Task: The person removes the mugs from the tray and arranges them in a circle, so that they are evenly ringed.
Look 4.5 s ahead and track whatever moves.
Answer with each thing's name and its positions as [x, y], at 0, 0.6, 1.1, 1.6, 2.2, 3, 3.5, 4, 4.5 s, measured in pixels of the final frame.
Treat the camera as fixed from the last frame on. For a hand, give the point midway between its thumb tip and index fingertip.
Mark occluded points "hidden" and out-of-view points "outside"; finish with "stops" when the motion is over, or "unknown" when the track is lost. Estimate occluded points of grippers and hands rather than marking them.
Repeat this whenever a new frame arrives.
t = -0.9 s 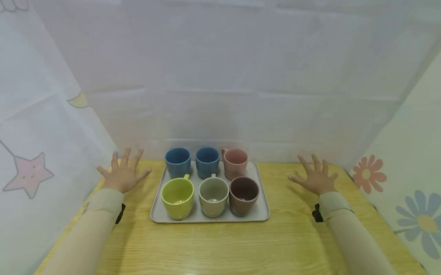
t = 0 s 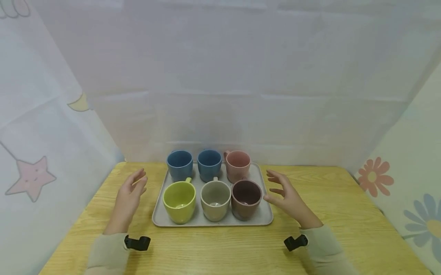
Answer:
brown mug: [246, 199] [246, 199] [246, 199] [247, 198] [257, 194] [282, 181] [297, 171] [303, 166] [303, 166]
left hand: [138, 171] [150, 190] [152, 196] stops
right hand: [260, 182] [242, 194] [242, 194] [243, 194] [252, 188] [280, 175] [297, 164] [303, 159] [304, 160]

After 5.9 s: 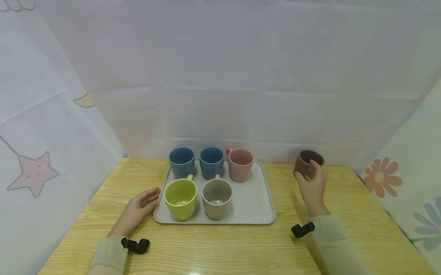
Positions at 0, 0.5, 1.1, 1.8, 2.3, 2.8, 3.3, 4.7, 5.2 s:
light gray mug: [217, 199] [217, 199] [217, 199] [217, 198] [227, 198] [253, 191] [281, 184] [325, 186] [330, 185]
right hand: [298, 166] [257, 177] [219, 194] [214, 193] [223, 193] [250, 185] [279, 177] [326, 179] [329, 179]

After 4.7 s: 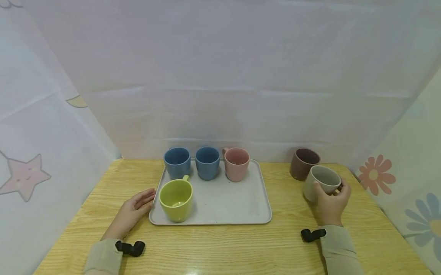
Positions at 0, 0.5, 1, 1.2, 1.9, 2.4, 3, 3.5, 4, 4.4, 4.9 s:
right hand: [322, 178] [325, 178] [327, 177] [327, 176] [333, 174] [319, 168] [261, 167] [238, 162] [233, 159] [233, 159] [237, 164]

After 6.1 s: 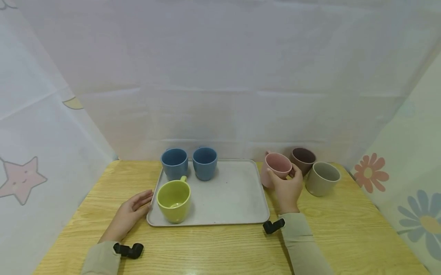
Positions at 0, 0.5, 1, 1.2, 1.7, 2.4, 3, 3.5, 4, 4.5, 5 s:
yellow-green mug: [174, 201] [174, 201] [174, 201] [174, 201] [174, 201] [174, 201] [174, 201] [175, 201] [176, 201] [201, 197] [242, 196]
right hand: [274, 166] [277, 167] [277, 168] [279, 167] [282, 165] [237, 169] [184, 196] [171, 196] [173, 196] [197, 192] [239, 193]

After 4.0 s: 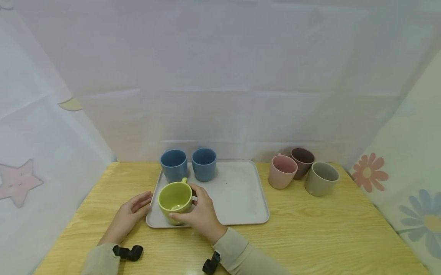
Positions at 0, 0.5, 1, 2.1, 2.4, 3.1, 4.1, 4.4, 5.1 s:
yellow-green mug: [176, 202] [200, 198] [243, 197] [289, 202] [290, 201] [288, 196] [283, 196] stops
right hand: [172, 198] [197, 194] [239, 194] [287, 199] [288, 198] [287, 194] [292, 183] [270, 181] [212, 165]

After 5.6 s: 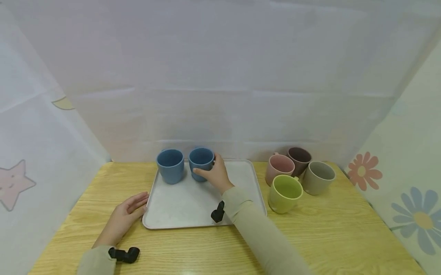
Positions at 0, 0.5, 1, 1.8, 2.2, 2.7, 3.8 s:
blue mug: [201, 164] [201, 165] [204, 171] [227, 183] [256, 185] [305, 189] [335, 205]
right hand: [197, 160] [197, 160] [200, 166] [223, 179] [257, 181] [308, 184] [339, 201]

